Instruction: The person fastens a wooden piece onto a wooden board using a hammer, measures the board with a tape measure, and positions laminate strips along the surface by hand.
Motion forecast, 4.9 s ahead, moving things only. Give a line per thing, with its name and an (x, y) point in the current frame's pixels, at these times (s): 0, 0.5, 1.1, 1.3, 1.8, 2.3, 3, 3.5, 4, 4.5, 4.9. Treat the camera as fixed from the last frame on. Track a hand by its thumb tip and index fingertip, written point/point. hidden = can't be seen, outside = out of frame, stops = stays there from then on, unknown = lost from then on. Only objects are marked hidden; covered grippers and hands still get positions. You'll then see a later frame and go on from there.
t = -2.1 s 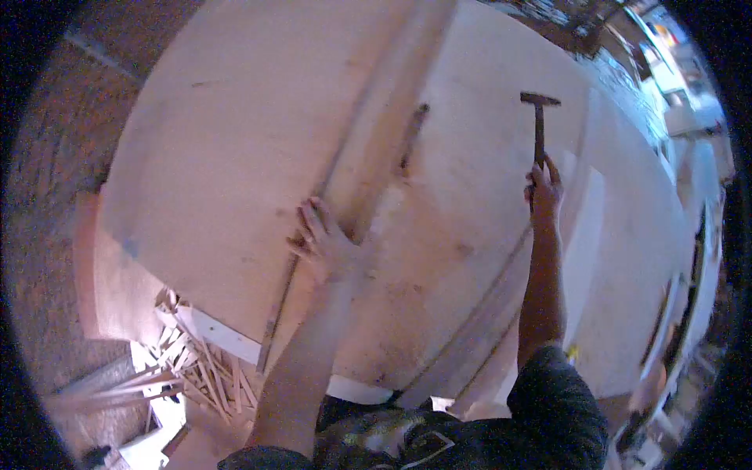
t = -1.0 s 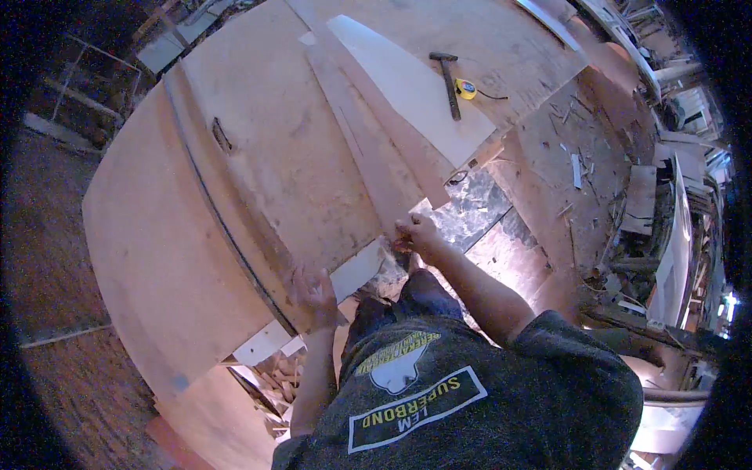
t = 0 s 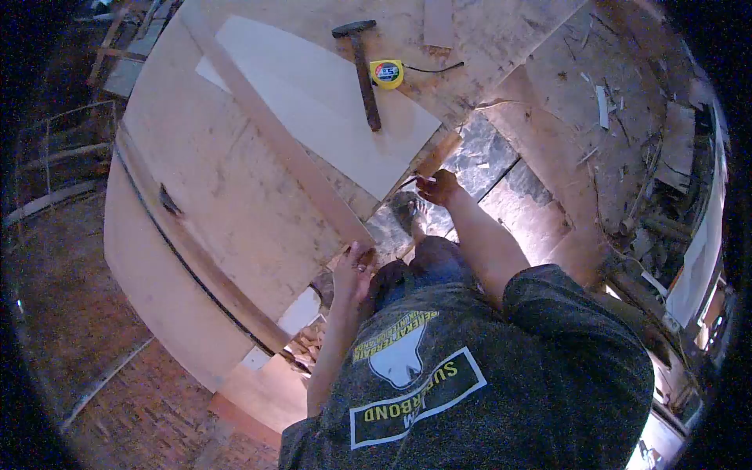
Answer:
long plywood strip: (273, 132) (256, 145) (227, 183) (227, 183) (230, 169) (216, 175) (182, 261) (190, 257) (188, 228) (191, 225) (195, 210)
black power plug with cord: (421, 180) (432, 176) (449, 184) (442, 177) (440, 179) (443, 174) (435, 185) stops
left hand: (355, 246)/(359, 243) (329, 271)/(329, 256) (292, 304)/(289, 292) (295, 299)/(293, 288) (308, 285)/(307, 284) (309, 289)/(305, 287) (268, 341)/(263, 329) (213, 393)/(210, 392) outside outside outside
right hand: (433, 170)/(426, 172) (436, 163)/(428, 168) (449, 183)/(446, 184) (442, 176)/(440, 176) (438, 174)/(434, 178) (442, 177)/(445, 176) (251, 315)/(238, 288) (246, 314)/(240, 289) (267, 293)/(276, 265) (278, 285)/(283, 268) (285, 274)/(291, 250)

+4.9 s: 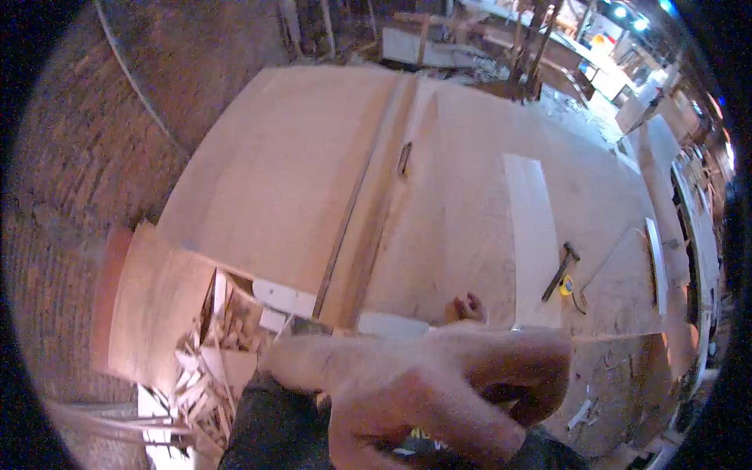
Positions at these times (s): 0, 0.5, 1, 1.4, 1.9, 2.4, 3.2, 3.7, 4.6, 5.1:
long plywood strip: (452, 200) (450, 212) (449, 212) (441, 208) (404, 202) (398, 205) stops
left hand: outside/(495, 460) (394, 444)/(464, 415) (405, 456)/(495, 408) (410, 287)/(408, 278) (374, 322)/(366, 297) (369, 329)/(365, 294) (369, 330)/(361, 296) (370, 331)/(363, 299) (369, 333)/(365, 305) (377, 330)/(378, 303)
right hand: (456, 301)/(465, 294) (447, 297)/(449, 295) (447, 296)/(446, 293) (440, 286)/(453, 272) (386, 270)/(407, 253) (379, 277)/(398, 260) (377, 278)/(396, 261) (379, 277)/(396, 263) (377, 285)/(395, 262) (380, 291)/(395, 268)

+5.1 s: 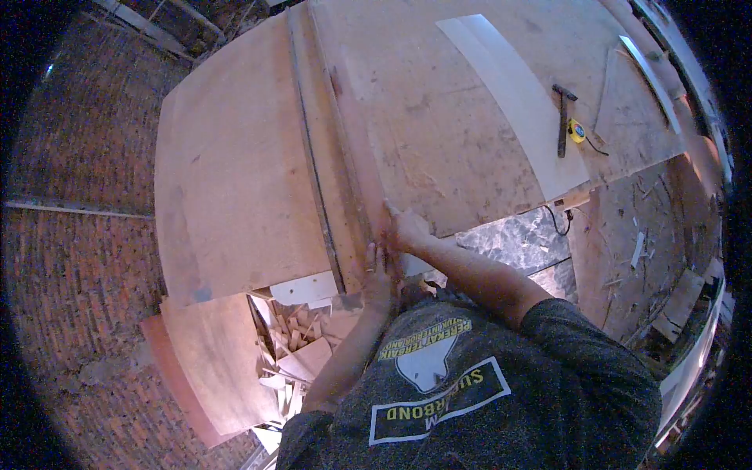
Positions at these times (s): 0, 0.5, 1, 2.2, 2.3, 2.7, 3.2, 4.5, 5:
wide white laminate strip: (511, 100) (511, 100) (511, 100) (511, 100) (516, 101) (514, 99) (456, 174) (387, 224) (384, 212)
left hand: (406, 275)/(391, 247) (401, 278)/(395, 255) (395, 276)/(388, 254) (451, 287)/(426, 275) (452, 286)/(425, 275) (445, 297)/(419, 282) (421, 310)/(427, 302) (420, 359)/(410, 358) (415, 349)/(415, 348)
right hand: (387, 232)/(390, 200) (390, 239)/(389, 207) (386, 242)/(394, 207) (552, 150)/(563, 128) (542, 169)/(555, 140) (535, 171)/(551, 145) (472, 245)/(463, 238) (404, 222)/(403, 196) (399, 210)/(397, 184)

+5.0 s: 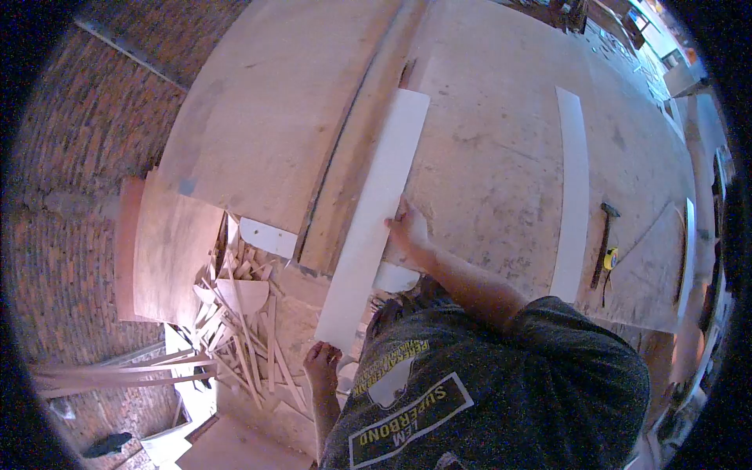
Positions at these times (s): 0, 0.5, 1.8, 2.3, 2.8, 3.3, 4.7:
wide white laminate strip: (375, 214) (385, 183) (398, 141) (405, 125) (408, 109) (418, 83) (435, 34)
left hand: (327, 346)/(328, 344) (340, 312)/(341, 312) (356, 255)/(352, 255) (367, 224)/(368, 227) (373, 202)/(373, 207) (371, 252)/(365, 253) (375, 282)/(372, 277)
right hand: (387, 222)/(400, 198) (402, 185)/(410, 163) (377, 248)/(377, 254) (390, 230)/(396, 215) (396, 208)/(405, 182) (410, 167)/(412, 150) (430, 85)/(432, 81)

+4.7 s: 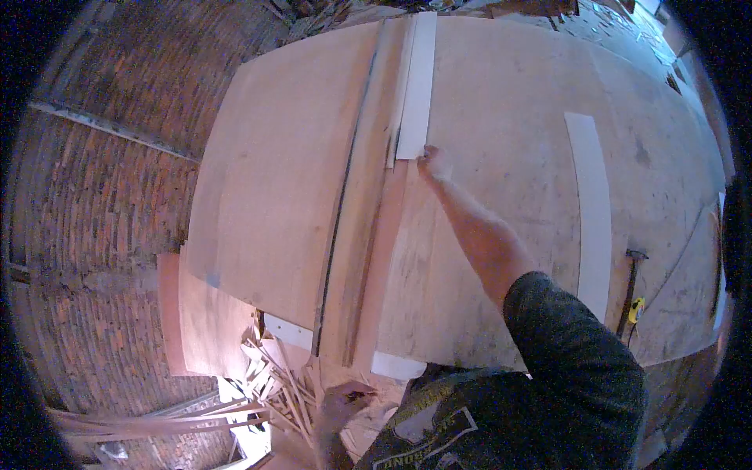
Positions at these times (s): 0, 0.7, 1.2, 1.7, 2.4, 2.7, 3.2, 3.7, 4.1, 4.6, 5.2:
wide white laminate strip: (418, 85) (459, 74) (458, 75) (461, 77) (480, 130) (457, 239) (394, 349) (382, 337) (388, 317) (379, 323) (377, 318)
thin white laminate offcut: (399, 94) (399, 94) (380, 100) (372, 34) (318, 140) (299, 188) stops
left hand: (371, 398)/(370, 392) (399, 73)/(393, 73) (401, 86)/(387, 77) (387, 43)/(373, 38) (271, 185)/(258, 187) (376, 326)/(374, 320) (350, 421)/(351, 411) (359, 422)/(360, 415) (360, 416)/(361, 413) (358, 415)/(359, 413) (350, 411)/(353, 414)
right hand: (422, 156)/(424, 149) (480, 133)/(481, 132) (480, 130)/(479, 127) (483, 131)/(483, 129) (504, 227)/(510, 214) (438, 352)/(433, 342) (405, 375)/(399, 360) (388, 358)/(391, 336) (398, 341)/(407, 311) (388, 343)/(397, 316) (384, 340)/(395, 310)

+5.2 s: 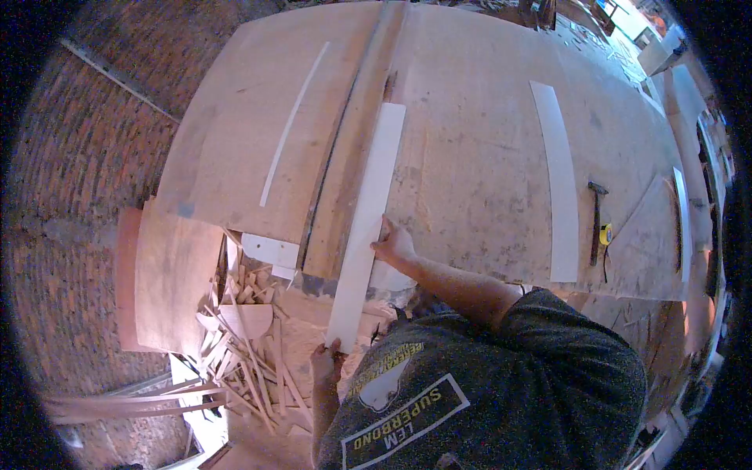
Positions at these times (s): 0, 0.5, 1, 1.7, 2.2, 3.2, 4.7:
wide white laminate strip: (369, 221) (371, 206) (378, 176) (388, 148) (389, 132) (400, 101) (414, 44)
left hand: (335, 339)/(338, 344) (339, 328)/(339, 329) (353, 301)/(358, 306) (361, 261)/(362, 265) (367, 228)/(373, 235) (369, 222)/(367, 227) (408, 239)/(405, 243)
right hand: (376, 245)/(387, 215) (379, 228)/(389, 199) (388, 193)/(396, 167) (393, 240)/(388, 228) (378, 233)/(384, 216) (391, 190)/(391, 183) (408, 101)/(406, 101)

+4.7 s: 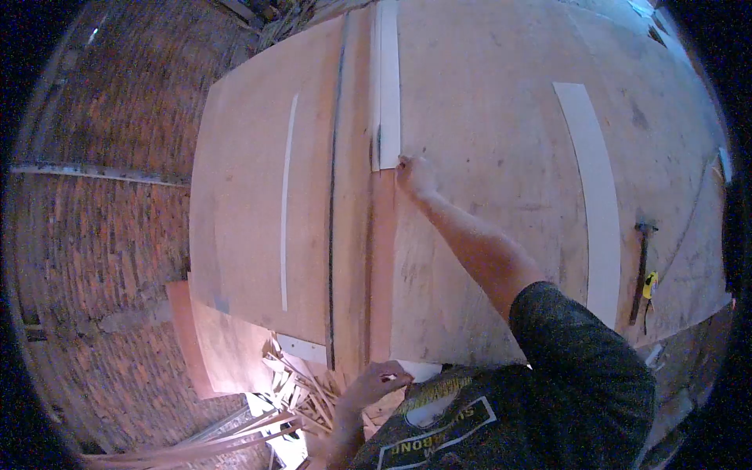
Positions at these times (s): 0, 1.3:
wide white laminate strip: (389, 82) (435, 68)
left hand: (409, 382)/(409, 378) (380, 71)/(368, 64)
right hand: (402, 167)/(400, 163) (463, 125)/(462, 121)

